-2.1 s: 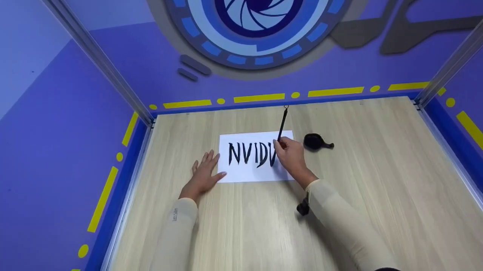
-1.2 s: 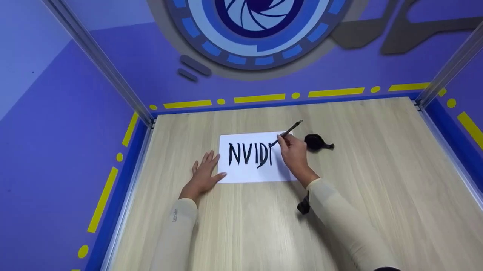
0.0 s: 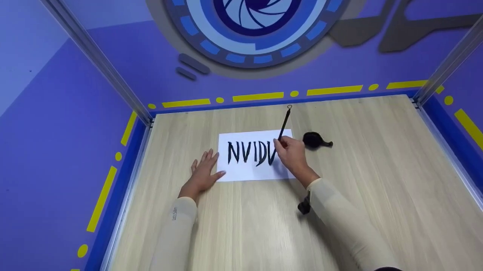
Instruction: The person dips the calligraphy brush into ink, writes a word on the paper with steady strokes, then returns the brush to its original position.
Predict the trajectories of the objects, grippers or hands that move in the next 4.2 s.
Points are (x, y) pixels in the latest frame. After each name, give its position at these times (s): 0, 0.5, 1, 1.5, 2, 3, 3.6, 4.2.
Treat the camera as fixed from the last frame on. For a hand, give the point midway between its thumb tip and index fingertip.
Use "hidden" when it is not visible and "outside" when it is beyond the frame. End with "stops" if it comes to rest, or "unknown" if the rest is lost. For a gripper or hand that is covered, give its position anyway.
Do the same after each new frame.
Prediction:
black calligraphy brush: (281, 135) (293, 128) (299, 130) (298, 132) (295, 134) (291, 136) (291, 136) (289, 140)
right hand: (279, 146) (286, 137) (293, 137) (292, 136) (290, 138) (286, 142) (286, 146) (285, 151)

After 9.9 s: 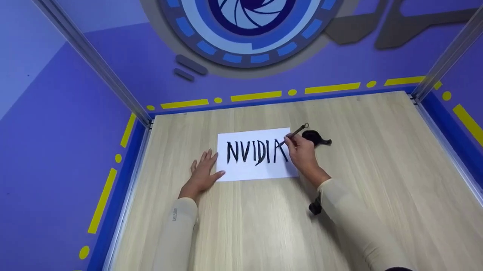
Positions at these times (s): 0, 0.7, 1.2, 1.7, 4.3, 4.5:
black calligraphy brush: (292, 135) (288, 139) (290, 137) (317, 125) (329, 131) (329, 132)
right hand: (287, 141) (286, 145) (284, 144) (306, 132) (331, 136) (330, 136)

